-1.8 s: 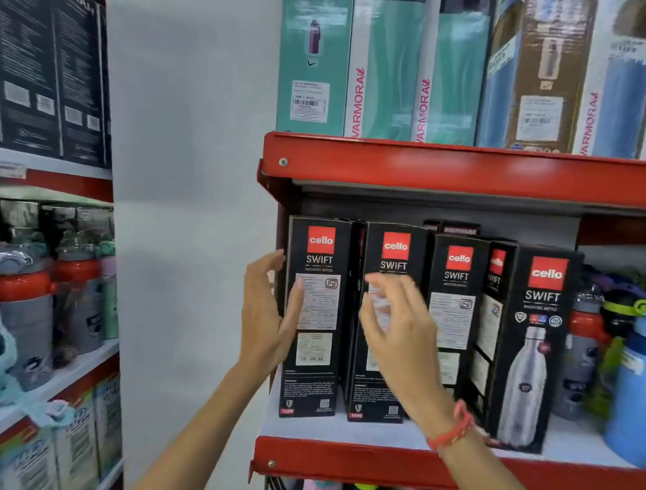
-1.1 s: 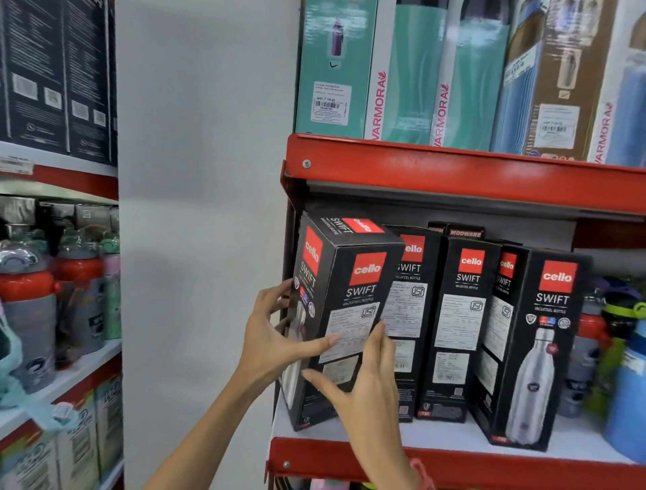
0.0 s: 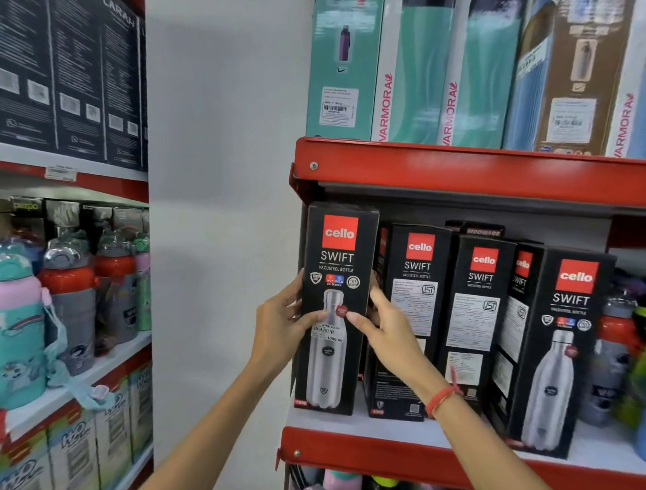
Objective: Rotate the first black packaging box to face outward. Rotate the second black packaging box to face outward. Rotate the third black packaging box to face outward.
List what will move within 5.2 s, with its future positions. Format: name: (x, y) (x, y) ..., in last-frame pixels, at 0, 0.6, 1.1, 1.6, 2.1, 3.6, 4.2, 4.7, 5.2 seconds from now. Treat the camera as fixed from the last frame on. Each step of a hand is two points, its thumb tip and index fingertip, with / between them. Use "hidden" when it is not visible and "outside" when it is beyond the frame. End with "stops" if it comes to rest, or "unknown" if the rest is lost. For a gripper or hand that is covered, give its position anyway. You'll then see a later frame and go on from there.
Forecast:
black Cello Swift bottle box: (411, 315) (411, 315) (414, 313) (469, 309) (489, 337) (407, 321) stops
black Cello Swift bottle box: (472, 323) (472, 323) (472, 323) (472, 323) (472, 323) (466, 326) (531, 326) (549, 369) (499, 333)
left hand: (326, 315)/(307, 267) (323, 314)/(310, 276) (371, 320)/(368, 296) (448, 360)/(428, 304) (506, 351)/(463, 299) (403, 326)/(372, 283) (494, 350)/(464, 301) (552, 377)/(538, 346) (500, 327)/(479, 295)
right hand: (346, 312)/(363, 265) (363, 306)/(375, 284) (383, 312)/(454, 288) (483, 365)/(523, 263) (519, 326)/(512, 258) (446, 315)/(512, 291) (514, 334)/(623, 277) (623, 415)/(645, 291) (534, 332)/(549, 264)

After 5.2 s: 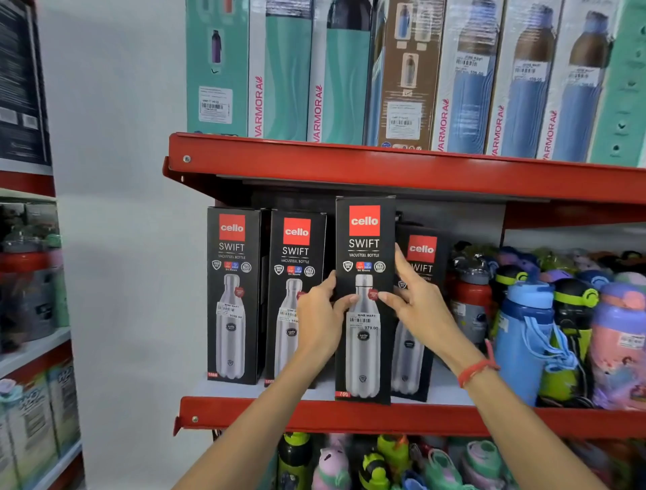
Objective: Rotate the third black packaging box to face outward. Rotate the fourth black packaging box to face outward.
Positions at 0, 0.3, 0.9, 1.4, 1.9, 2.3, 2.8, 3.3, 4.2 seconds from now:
black Cello Swift bottle box: (416, 318) (416, 318) (416, 318) (402, 305) (416, 307) stops
left hand: (356, 294)/(345, 269) (343, 301)/(331, 273) (321, 316)/(327, 301) (377, 327)/(385, 308) (396, 341)/(392, 314) (236, 344)/(227, 319) (209, 341)/(204, 310) (185, 365)/(195, 330) (287, 359)/(267, 331)
right hand: (381, 296)/(392, 240) (366, 300)/(381, 251) (378, 307)/(381, 279) (393, 316)/(435, 288) (424, 317)/(434, 292) (274, 350)/(280, 323) (230, 365)/(260, 323) (232, 380)/(256, 330) (306, 369)/(319, 333)

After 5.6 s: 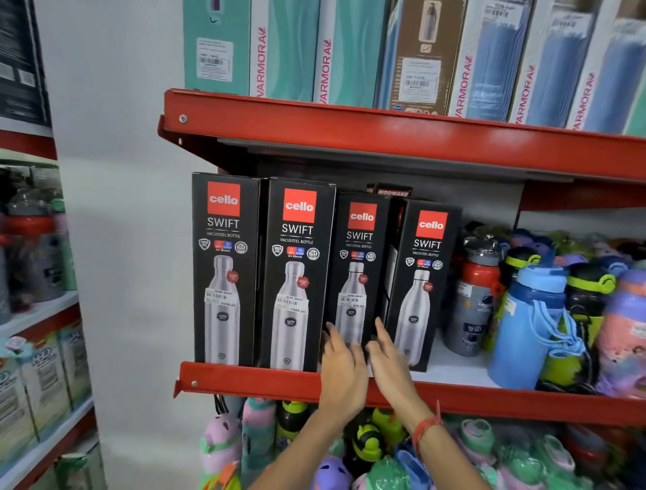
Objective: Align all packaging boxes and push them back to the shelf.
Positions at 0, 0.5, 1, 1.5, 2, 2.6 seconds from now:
left hand: (359, 339)/(331, 319) (350, 349)/(329, 325) (352, 346)/(329, 324) (347, 349)/(330, 314) (340, 362)/(332, 315) (419, 348)/(386, 315)
right hand: (371, 342)/(375, 315) (376, 340)/(377, 315) (372, 322)/(374, 318) (373, 325)/(382, 308) (375, 342)/(381, 316) (432, 330)/(444, 306)

